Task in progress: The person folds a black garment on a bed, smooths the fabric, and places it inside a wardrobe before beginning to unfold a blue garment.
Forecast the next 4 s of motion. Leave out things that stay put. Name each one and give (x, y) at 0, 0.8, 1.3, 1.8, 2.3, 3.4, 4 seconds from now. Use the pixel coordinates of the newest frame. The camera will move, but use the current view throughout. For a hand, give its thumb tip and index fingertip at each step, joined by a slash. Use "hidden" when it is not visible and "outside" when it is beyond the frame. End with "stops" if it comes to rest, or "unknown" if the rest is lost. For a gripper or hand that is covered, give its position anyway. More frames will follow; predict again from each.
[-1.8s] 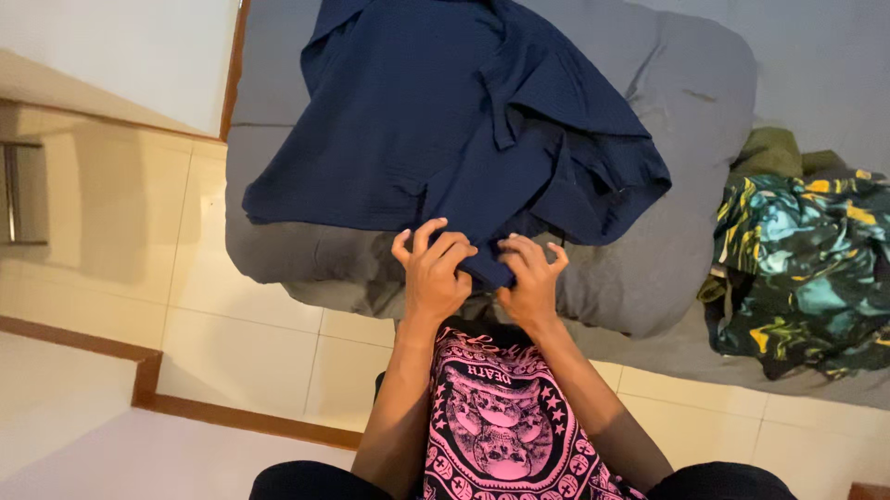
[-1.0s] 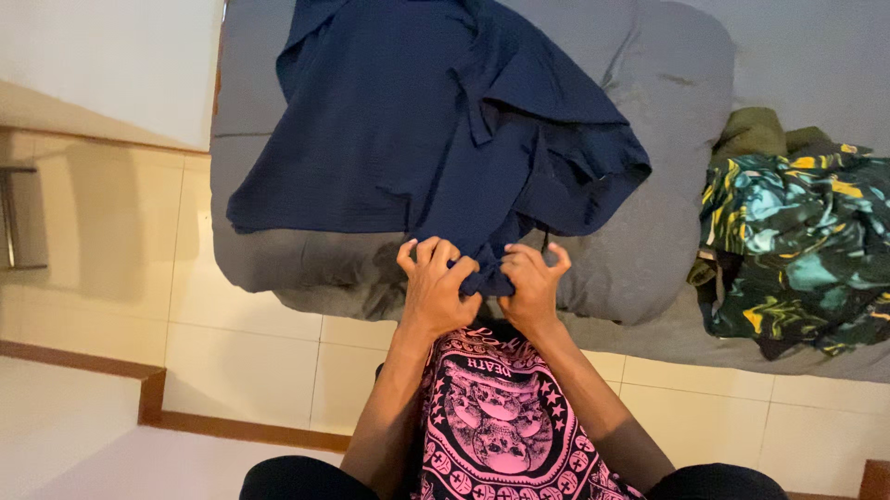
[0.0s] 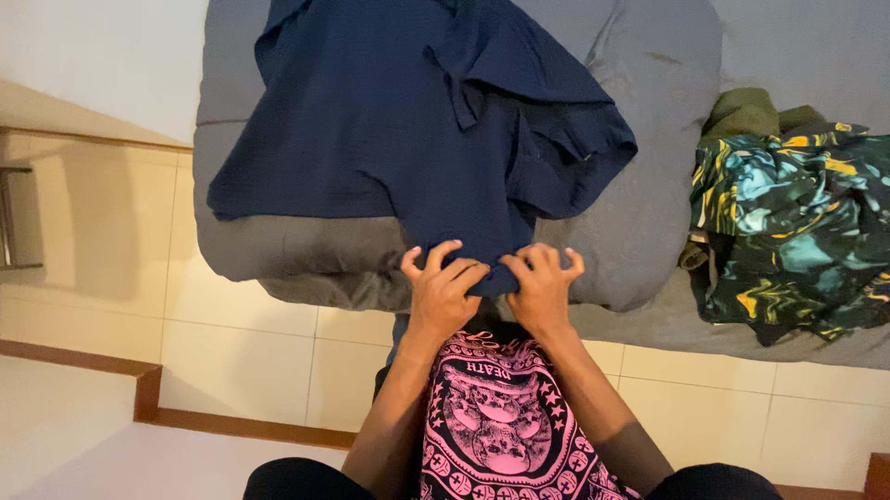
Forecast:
navy blue shirt: (417, 122) (451, 112) (451, 113) (452, 122) (462, 127) (472, 133) (478, 134)
left hand: (474, 282)/(487, 267) (522, 279)/(527, 250) (553, 204)/(557, 187) (587, 140)/(583, 113) (604, 108)/(613, 94) (632, 120)/(646, 71) (582, 189)/(607, 174)
right hand: (512, 281)/(503, 260) (567, 272)/(552, 263) (577, 223)/(580, 213) (607, 157)/(624, 145) (628, 157)/(643, 142) (640, 151)/(670, 131) (656, 190)/(670, 145)

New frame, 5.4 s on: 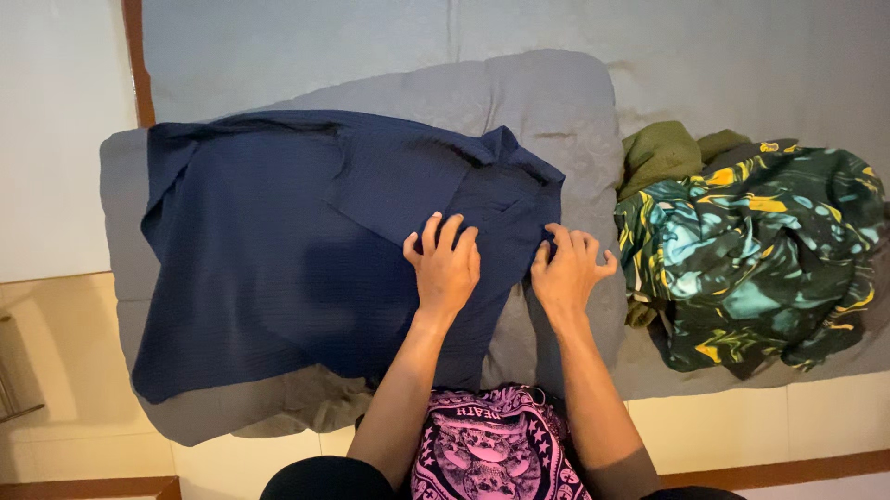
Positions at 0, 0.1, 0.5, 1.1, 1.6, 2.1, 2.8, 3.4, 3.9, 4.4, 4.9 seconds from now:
navy blue shirt: (341, 253) (339, 251) (337, 247) (334, 249) (325, 241) (323, 246) (325, 237) (322, 233) (330, 245) (334, 257) (335, 251)
left hand: (476, 244)/(474, 227) (474, 246)/(471, 230) (436, 239)/(413, 217) (419, 197)/(418, 175) (392, 156)/(380, 123) (395, 153)/(378, 108) (374, 126)/(375, 116) (384, 116)/(358, 69) (396, 133)/(388, 108) (393, 135)/(389, 115) (397, 151)/(381, 121)
right hand: (544, 247)/(549, 228) (537, 246)/(540, 227) (487, 239)/(489, 225) (457, 183)/(447, 159) (454, 129)/(436, 94) (429, 156)/(436, 130) (419, 147)/(421, 133) (407, 91)/(412, 48) (406, 121)/(410, 102) (457, 113)/(474, 105) (455, 109)/(459, 93)

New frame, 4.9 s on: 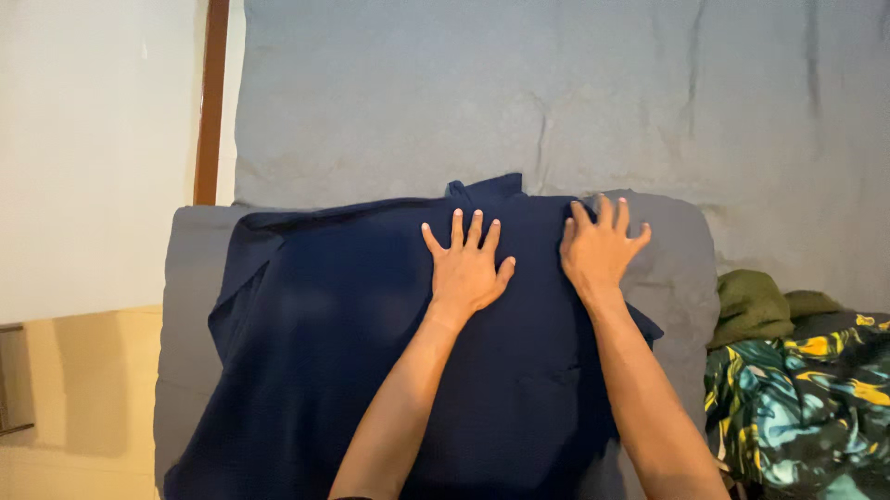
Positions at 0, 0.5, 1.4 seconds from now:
navy blue shirt: (414, 347) (428, 325) (426, 331)
left hand: (507, 262)/(493, 224) (503, 297)/(494, 258) (547, 494)/(528, 464)
right hand: (571, 222)/(577, 205) (518, 274)/(532, 240) (570, 437)/(550, 403)

